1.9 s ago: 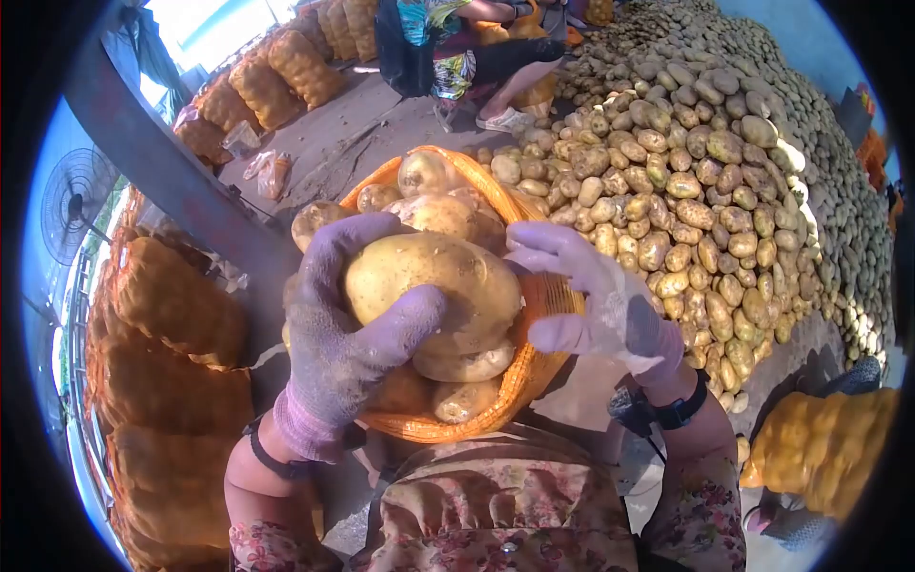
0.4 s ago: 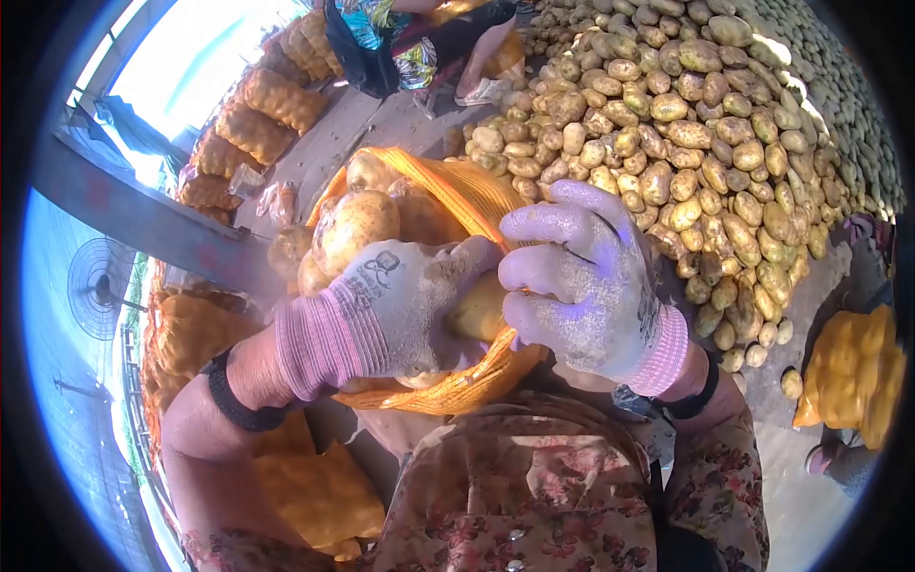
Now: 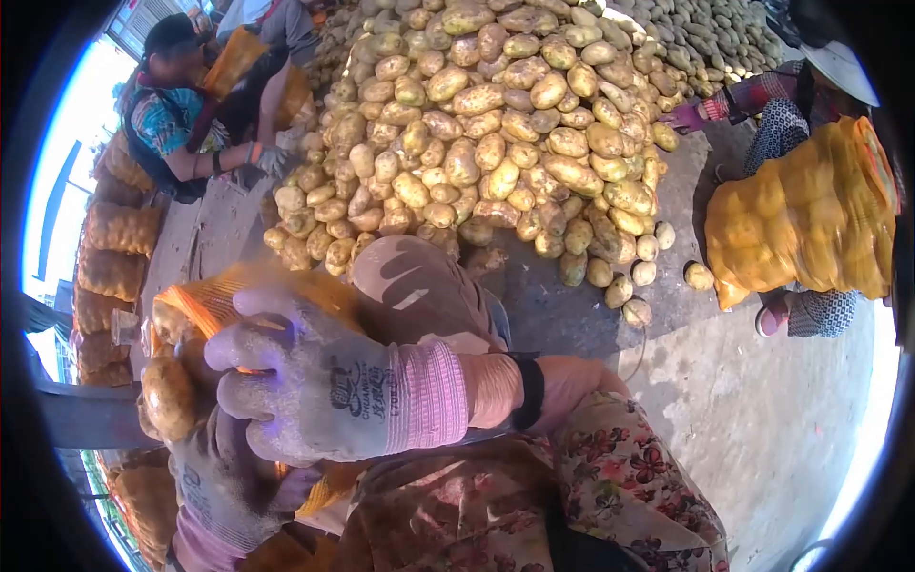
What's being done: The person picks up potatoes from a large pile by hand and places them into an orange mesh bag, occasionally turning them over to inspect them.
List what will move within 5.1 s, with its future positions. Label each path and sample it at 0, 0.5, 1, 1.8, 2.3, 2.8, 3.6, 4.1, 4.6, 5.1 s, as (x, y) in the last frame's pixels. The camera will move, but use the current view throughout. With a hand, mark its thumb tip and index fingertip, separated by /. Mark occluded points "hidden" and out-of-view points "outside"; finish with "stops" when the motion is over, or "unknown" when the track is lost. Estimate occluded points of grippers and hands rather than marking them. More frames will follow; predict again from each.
orange mesh bag of potatoes: (257, 372) (258, 338) (213, 381) (228, 414) (233, 422) (216, 406) (223, 408) (230, 402) (232, 394) (212, 406)
large yellow-green potato: (274, 432) (259, 460) (271, 439) (272, 447) stops
blemished yellow potato: hidden hidden hidden (171, 411) (226, 390) hidden hidden (245, 378) stops
left hand: (314, 474)/(257, 387) (324, 463)/(254, 400) (269, 508)/(219, 422) (209, 458)/(143, 362) (261, 417)/(261, 357) (279, 373)/(281, 340) (251, 415)/(238, 362) (147, 359)/(148, 340) (172, 351)/(165, 337) (150, 368)/(166, 359)
right hand: (284, 438)/(275, 426) (568, 278)/(590, 255) (552, 269)/(563, 253) (231, 335)/(230, 287) (264, 323)/(243, 305) (235, 299)/(220, 288) (295, 356)/(284, 300) (200, 293)/(214, 271) (178, 267)/(170, 253) (171, 336)/(150, 324)

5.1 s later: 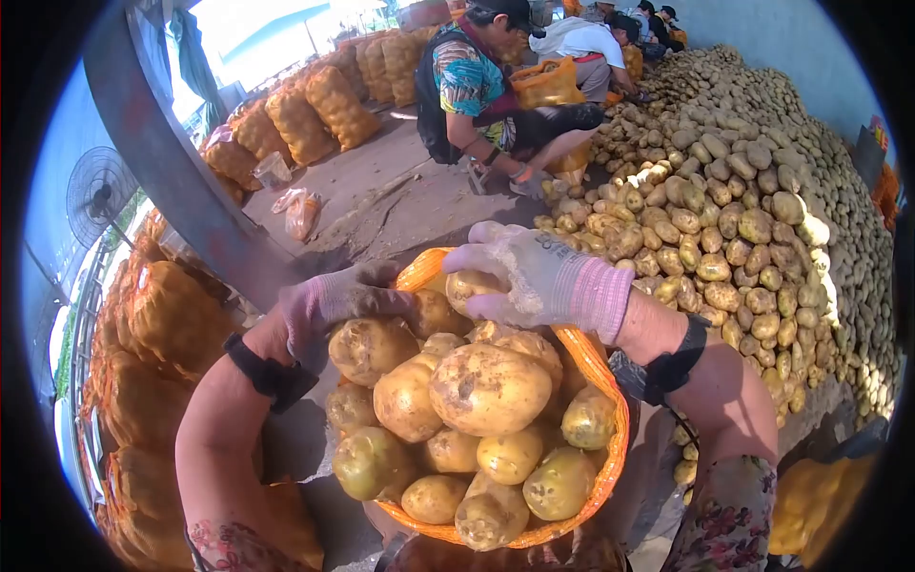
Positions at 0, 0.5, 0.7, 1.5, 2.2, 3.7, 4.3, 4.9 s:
orange mesh bag of potatoes: (483, 398) (522, 396) (513, 398) (491, 424) (506, 429) (544, 386) (508, 390) (481, 392)
long smooth yellow potato: (490, 512) (490, 512) (490, 512) (490, 512) (543, 506) hidden (559, 494) (494, 441)
small pale potato: hidden hidden hidden hidden hidden hidden (725, 381) (572, 363)
left hand: (420, 300)/(428, 302) (485, 269)/(476, 260) (464, 267)/(460, 266) outside (535, 536)/(551, 493) (541, 506)/(573, 461) (548, 521)/(573, 506) (531, 483)/(548, 471)
right hand: (478, 302)/(456, 266) (537, 302)/(525, 260) (573, 311)/(566, 241) (609, 533)/(627, 503) (579, 525)/(589, 525) (673, 470)/(695, 470) (701, 400)/(727, 367) (565, 387)/(524, 322)

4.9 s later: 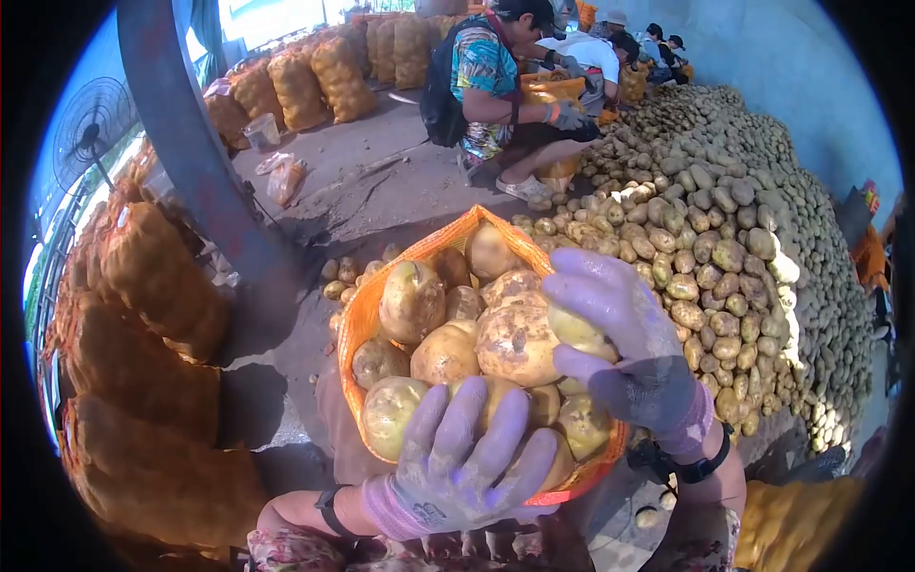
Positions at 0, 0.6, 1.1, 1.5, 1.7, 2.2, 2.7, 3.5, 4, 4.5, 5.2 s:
orange mesh bag of potatoes: (479, 357) (550, 382) (537, 372) (506, 364) (499, 363) (509, 361) (494, 352) (554, 370) (568, 387) (560, 373) (571, 358)
blemished yellow potato: (579, 381) (579, 381) (579, 381) (579, 381) (579, 381) (579, 381) (579, 381) hidden hidden (619, 357) hidden
long smooth yellow potato: (493, 403) (492, 405) (490, 407) (489, 408) (494, 409) (504, 421) stops
small pale potato: (579, 329) (676, 362) hidden hidden hidden hidden hidden hidden hidden hidden hidden
oblong pinkish potato: hidden (711, 498) (712, 421) (701, 335) (601, 259) (509, 260) (509, 260) hidden hidden hidden hidden
left hand: (520, 451)/(544, 435) (544, 500)/(534, 420) (543, 462)/(551, 428) (484, 453)/(526, 444) (504, 452)/(535, 441) (481, 323)/(481, 250) (460, 209)/(462, 198) (573, 376)/(580, 347) (544, 363)/(571, 342) (605, 384)/(622, 337) (584, 386)/(613, 341)
right hand: (566, 355)/(546, 284) (665, 359)/(674, 340) (633, 502)/(644, 500) (693, 355)/(699, 311) (570, 289)/(559, 222) (546, 287)/(538, 253) (574, 262)/(571, 217) (584, 427)/(590, 393) (621, 382)/(622, 375) (644, 368)/(646, 368) (662, 390)/(677, 378)

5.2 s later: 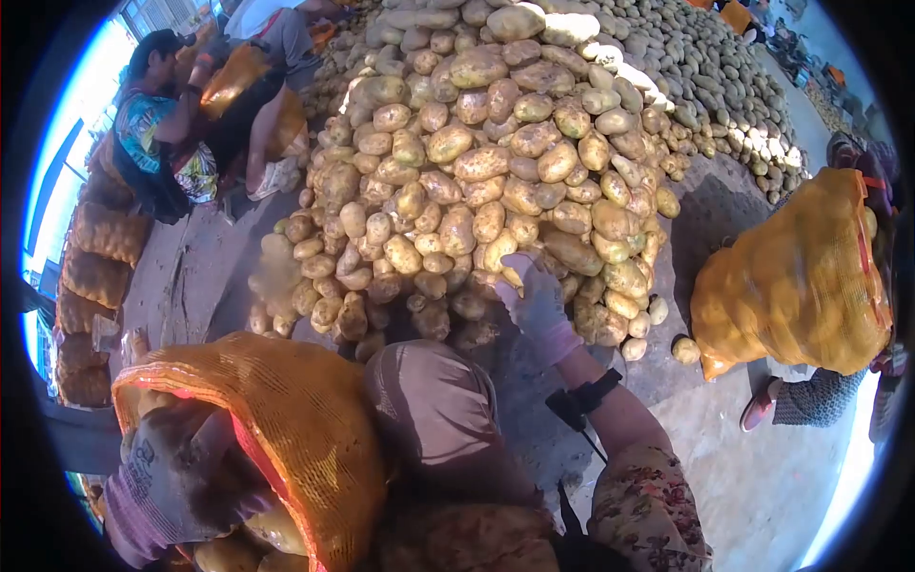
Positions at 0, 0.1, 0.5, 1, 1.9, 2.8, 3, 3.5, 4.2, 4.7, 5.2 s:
orange mesh bag of potatoes: (257, 443) (260, 434) (257, 433) (191, 502) (204, 498) (233, 446) (195, 461) (189, 529) (239, 481) (248, 429) (222, 463)
oval golden potato: hidden hidden hidden (463, 206) (230, 385) (215, 404) stops
speckled tan potato: hidden hidden hidden hidden hidden hidden (481, 222) (119, 411) (157, 381) (183, 364) (183, 364)
left hand: (265, 485)/(254, 411) (262, 485)/(251, 413) (256, 503)/(236, 438) (185, 487)/(166, 427) (220, 419)/(231, 364) (218, 468)/(193, 371) (175, 449)/(151, 370) (143, 447)/(87, 377) (189, 373)/(184, 330) (168, 433)/(155, 394) (165, 468)/(155, 434)
right hand: (497, 287)/(506, 258) (526, 278)/(539, 253) (542, 157)/(577, 140) (460, 189)/(479, 170) (205, 342)/(201, 324) (485, 228)/(480, 213) (474, 225)/(476, 207) (70, 374)/(70, 308) (162, 323)/(165, 305) (412, 174)/(412, 146) (346, 183)/(350, 166)

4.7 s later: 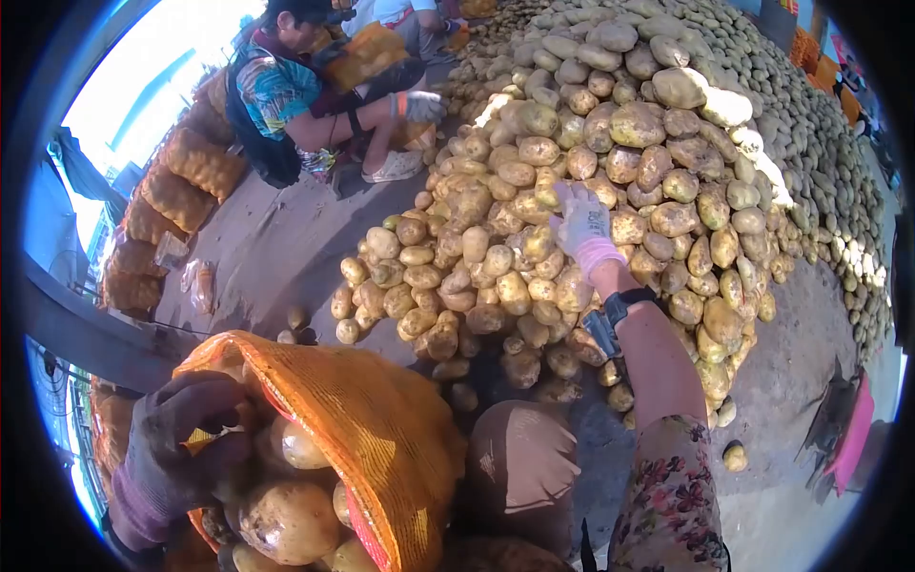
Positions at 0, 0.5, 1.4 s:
orange mesh bag of potatoes: (329, 450) (288, 475) (301, 475)
oval yellow potato: hidden (502, 226) (223, 511)
left hand: (240, 445)/(234, 404) (224, 473)/(221, 437) outside
right hand: (551, 220)/(557, 190) (497, 221)/(501, 201) (225, 524)/(188, 461)

